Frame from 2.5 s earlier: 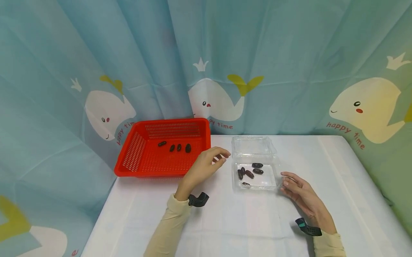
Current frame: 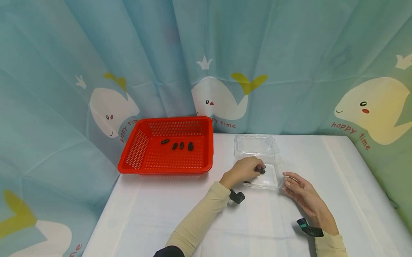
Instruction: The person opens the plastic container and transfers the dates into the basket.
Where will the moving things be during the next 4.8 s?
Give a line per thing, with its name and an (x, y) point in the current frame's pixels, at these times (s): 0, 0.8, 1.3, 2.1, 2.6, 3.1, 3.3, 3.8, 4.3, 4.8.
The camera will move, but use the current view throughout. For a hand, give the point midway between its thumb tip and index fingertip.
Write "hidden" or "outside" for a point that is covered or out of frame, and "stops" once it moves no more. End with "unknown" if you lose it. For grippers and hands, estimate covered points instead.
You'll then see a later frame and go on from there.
dark brown date: (262, 171) (262, 174) (262, 173) (253, 165) (232, 155) (211, 138) (204, 134) (187, 128) (174, 132) (168, 140)
left hand: (262, 172) (261, 175) (260, 173) (251, 164) (232, 155) (213, 141) (206, 136) (187, 129) (173, 132) (168, 140)

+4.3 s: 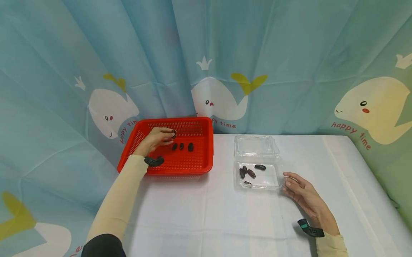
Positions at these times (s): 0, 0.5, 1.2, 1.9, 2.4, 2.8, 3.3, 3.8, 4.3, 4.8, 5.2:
dark brown date: (174, 133) (168, 141) (165, 147) stops
left hand: (173, 133) (168, 141) (165, 146) (162, 147) (158, 139) (160, 137) (171, 147) (189, 161) (210, 169) (221, 172) (232, 175)

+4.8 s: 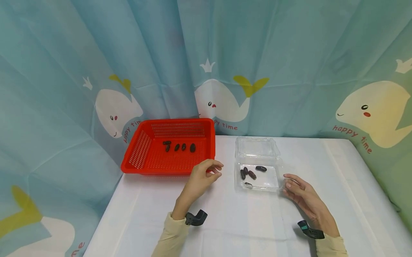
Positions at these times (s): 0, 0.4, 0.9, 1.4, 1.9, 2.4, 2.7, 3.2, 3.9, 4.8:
left hand: (222, 172) (233, 175) (241, 174) (251, 176) (252, 184) (251, 185) stops

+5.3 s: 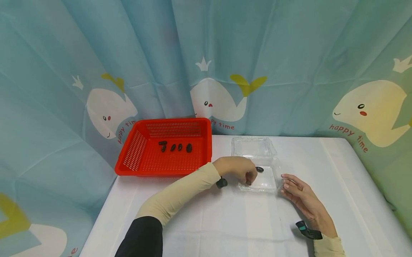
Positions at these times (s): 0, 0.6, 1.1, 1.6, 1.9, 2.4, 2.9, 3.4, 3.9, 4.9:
dark brown date: (248, 183) (250, 162) (240, 145) (223, 138) (209, 138) (197, 142) (194, 152) (194, 155) stops
left hand: (247, 183) (250, 164) (240, 145) (222, 138) (208, 138) (197, 143) (194, 151) (194, 154) (193, 157) (190, 150)

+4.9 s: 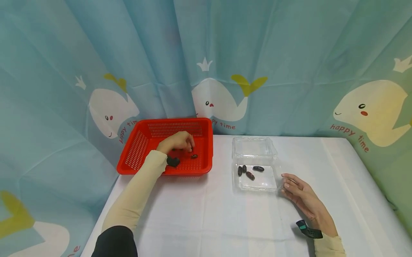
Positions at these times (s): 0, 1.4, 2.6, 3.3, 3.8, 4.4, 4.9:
reddish-brown date: (250, 176) (250, 176) (250, 176) (251, 176) (252, 177) (256, 172) (257, 164)
left hand: (192, 149) (233, 160) (251, 175) (250, 173) (251, 178) (256, 175) (258, 166)

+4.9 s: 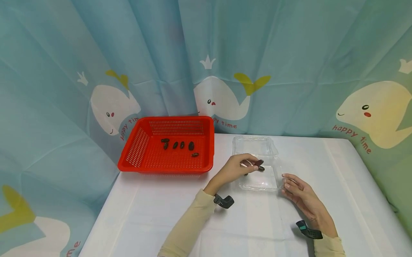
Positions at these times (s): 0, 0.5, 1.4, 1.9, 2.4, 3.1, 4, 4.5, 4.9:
reddish-brown date: (258, 163) (243, 156) (196, 144) (189, 144) (186, 146) (185, 152) stops
left hand: (259, 166) (242, 159) (196, 144) (186, 143) (183, 145) (183, 150) (181, 151) (181, 147) (185, 137)

